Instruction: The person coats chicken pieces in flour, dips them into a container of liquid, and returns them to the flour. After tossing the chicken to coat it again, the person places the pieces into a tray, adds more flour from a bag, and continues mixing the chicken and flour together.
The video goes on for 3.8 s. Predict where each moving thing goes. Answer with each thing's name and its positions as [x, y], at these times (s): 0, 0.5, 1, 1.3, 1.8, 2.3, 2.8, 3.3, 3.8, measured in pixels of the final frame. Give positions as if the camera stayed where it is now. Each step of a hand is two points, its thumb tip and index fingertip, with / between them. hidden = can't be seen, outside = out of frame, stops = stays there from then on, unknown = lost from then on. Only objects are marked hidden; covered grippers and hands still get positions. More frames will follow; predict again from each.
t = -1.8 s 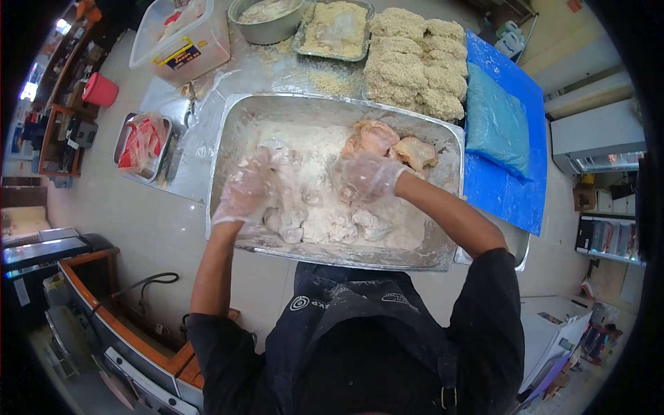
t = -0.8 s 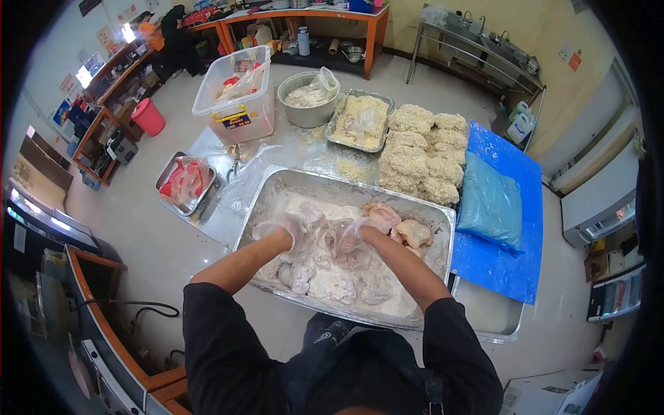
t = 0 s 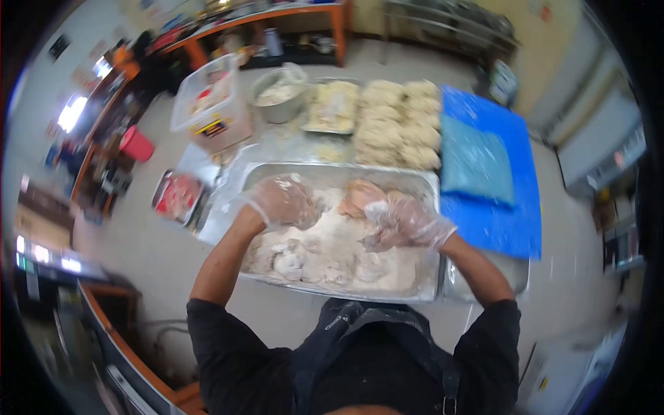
handful of chicken pieces: [306, 211] [482, 262] [473, 270] [468, 268] [478, 272] [479, 269] [490, 268] [547, 250] [488, 276]
handful of chicken pieces: [380, 223] [497, 270] [484, 272] [478, 272] [494, 276] [491, 271] [504, 262] [556, 231] [512, 265]
left hand: [305, 205]/[296, 197] [483, 265]/[479, 254] [484, 276]/[481, 269] [479, 271]/[476, 265] [472, 276]/[470, 270] [471, 278]/[470, 270] [505, 281]/[504, 269] [570, 268]/[559, 255] [500, 277]/[497, 267]
right hand: [377, 236]/[371, 220] [505, 272]/[508, 269] [491, 275]/[493, 270] [481, 276]/[483, 268] [492, 272]/[494, 270] [486, 270]/[489, 270] [506, 266]/[510, 263] [559, 259]/[559, 250] [518, 259]/[523, 253]

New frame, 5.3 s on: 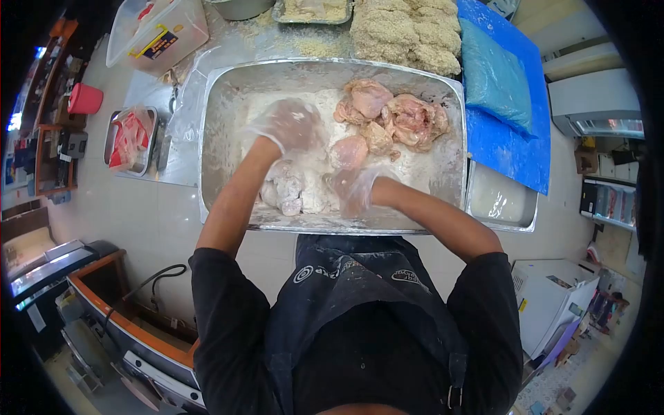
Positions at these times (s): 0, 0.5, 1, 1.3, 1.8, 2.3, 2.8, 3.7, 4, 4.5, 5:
chicken drumstick: hidden [273, 123] [444, 117] [480, 192] [464, 190] [469, 189] [509, 173] [488, 155] [385, 94] [381, 111] [381, 111]
chicken piece: [337, 192] [338, 183] [498, 170] [510, 203] [481, 200] [488, 196] [542, 197] [502, 178] [420, 116] [409, 120] [409, 120]
left hand: [308, 125]/[314, 125] [271, 118]/[275, 112] [448, 128]/[449, 114] [510, 192]/[509, 182] [492, 196]/[487, 191] [497, 198]/[492, 193] [533, 190]/[531, 178] [524, 179]/[536, 168] [375, 80]/[387, 60] [263, 155]/[266, 140] [249, 167]/[256, 153]
right hand: [349, 196]/[339, 189] [342, 184]/[345, 180] [533, 195]/[534, 183] [527, 204]/[527, 200] [491, 204]/[491, 195] [510, 205]/[508, 200] [565, 218]/[561, 213] [530, 193]/[533, 181] [468, 120]/[473, 106] [303, 194]/[310, 179] [328, 150]/[317, 138]

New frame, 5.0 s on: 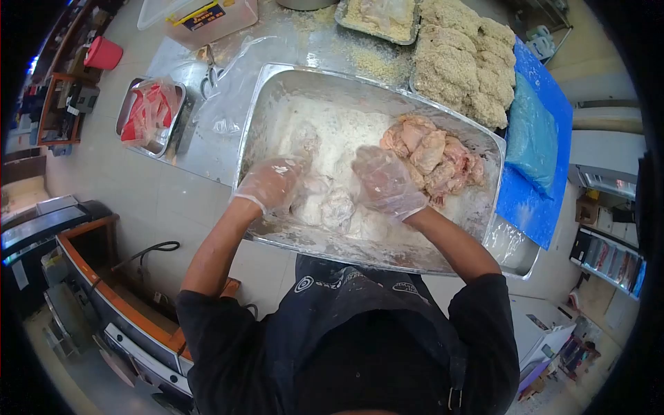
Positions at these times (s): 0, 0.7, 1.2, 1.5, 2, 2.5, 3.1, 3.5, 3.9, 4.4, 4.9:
chicken piece: [304, 140] [304, 140] [304, 140] [304, 143] [377, 146] [528, 257] [506, 245] [524, 260] [520, 255] [513, 251] [520, 260]
handful of chicken pieces: [327, 205] [327, 205] [327, 205] [327, 205] [327, 205] [324, 214] [523, 244] [502, 242] [495, 241] [500, 247] [493, 242]
left hand: [290, 182]/[299, 168] [294, 167]/[292, 147] [287, 195]/[284, 179] [280, 177]/[279, 152] [310, 192]/[307, 177] [329, 207]/[326, 185] [514, 260]/[529, 247] [504, 252]/[512, 237] [500, 259]/[501, 241] [506, 261]/[501, 250] [496, 253]/[495, 241]
right hand: [371, 177]/[362, 164] [381, 151]/[383, 149] [301, 126]/[288, 109] [300, 140]/[294, 133] [350, 166]/[359, 136] [521, 265]/[528, 254] [501, 250]/[503, 240] [518, 266]/[521, 253] [512, 258]/[514, 253] [509, 257]/[512, 249] [514, 262]/[516, 254]

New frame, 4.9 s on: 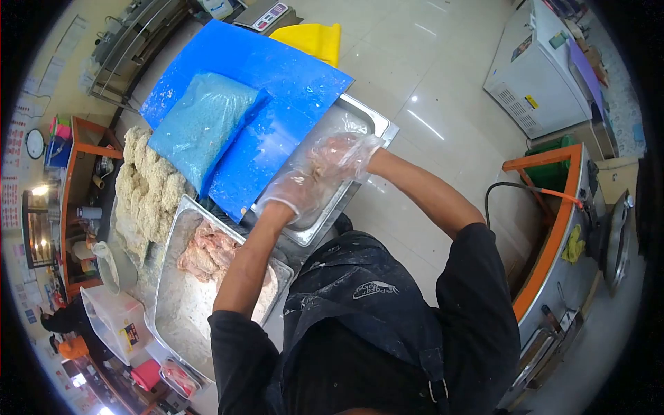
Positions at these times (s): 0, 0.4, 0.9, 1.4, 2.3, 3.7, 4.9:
chicken piece: [324, 161] [324, 166] [332, 149] [309, 164] [298, 147] hidden hidden
handful of chicken pieces: [309, 187] [305, 192] [301, 192] [279, 183] [297, 165] hidden hidden
left hand: [314, 193]/[307, 185] [298, 197]/[292, 190] [293, 199]/[285, 193] [273, 175]/[272, 163] [288, 167]/[280, 144] [233, 342]/[221, 333] [230, 335]/[217, 326]
right hand: [326, 171]/[323, 160] [322, 174]/[327, 164] [341, 161]/[336, 151] [310, 157]/[311, 145] [295, 147]/[291, 132] [218, 309]/[208, 305] [325, 148]/[320, 140]

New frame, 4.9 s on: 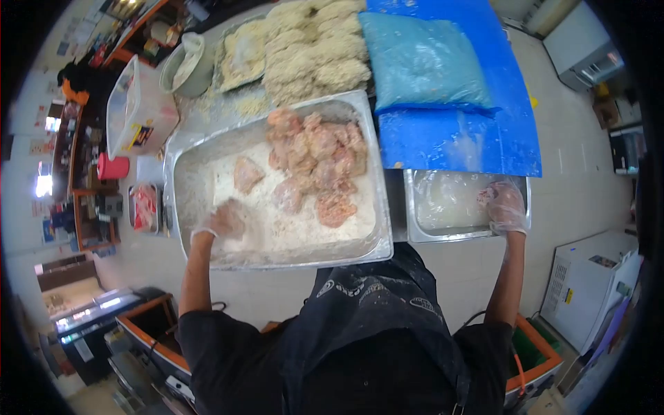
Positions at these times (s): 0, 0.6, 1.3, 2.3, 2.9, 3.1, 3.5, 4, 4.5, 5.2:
handful of chicken pieces: [230, 221] [326, 178] [456, 198] [616, 262] [573, 236] [557, 240] [474, 218] [235, 196] [187, 212] [187, 212]
left hand: [240, 227]/[235, 207] [309, 217]/[302, 177] [459, 196]/[451, 190] [596, 197]/[602, 163] [546, 226]/[550, 204] [523, 216]/[528, 204] [469, 205]/[473, 198] [245, 239]/[253, 204] [237, 126]/[273, 131] [285, 164]/[291, 153]
right hand: [489, 196]/[491, 187] [490, 196]/[490, 185] [488, 202]/[490, 199] [617, 213]/[615, 191] [565, 190]/[574, 179] [543, 219]/[557, 210] [481, 191]/[492, 184] [293, 202]/[298, 191] [260, 149]/[276, 137] [289, 154]/[302, 146]

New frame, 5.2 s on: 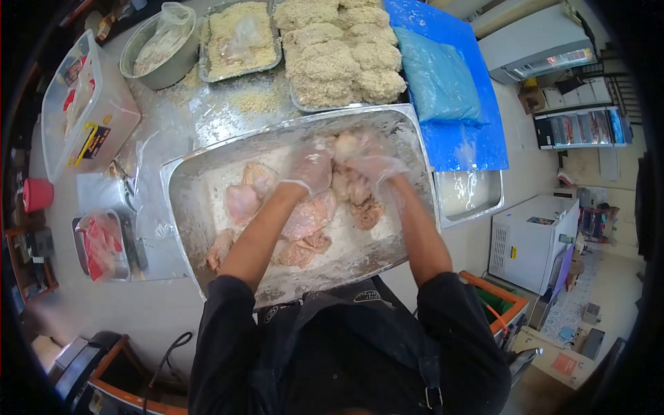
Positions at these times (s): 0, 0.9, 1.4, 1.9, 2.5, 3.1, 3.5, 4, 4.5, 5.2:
small steel tray with red and clear wrappers: [103, 246] [103, 246] [103, 246] [103, 246] [103, 246] [103, 246] [103, 246] [103, 246] [101, 263] [362, 357]
empty clear plastic bag: [156, 192] [156, 192] [156, 192] [156, 192] [156, 192] [156, 192] [156, 192] [156, 192] [109, 236] [386, 347]
left hand: [325, 171]/[323, 158] [281, 231]/[273, 201] [269, 243]/[260, 212] [265, 225]/[285, 213] [155, 279]/[160, 266] [128, 296]/[121, 285] [69, 268]/[68, 255] [71, 290]/[76, 287] [102, 284]/[100, 276] [337, 370]/[339, 352]
right hand: [344, 161]/[348, 152] [312, 188]/[311, 182] [371, 210]/[369, 194] [330, 223]/[322, 204] [249, 328]/[217, 323] [85, 214]/[74, 204] [72, 260]/[50, 242] [100, 233]/[92, 204] [115, 253]/[105, 228] [384, 363]/[389, 352]

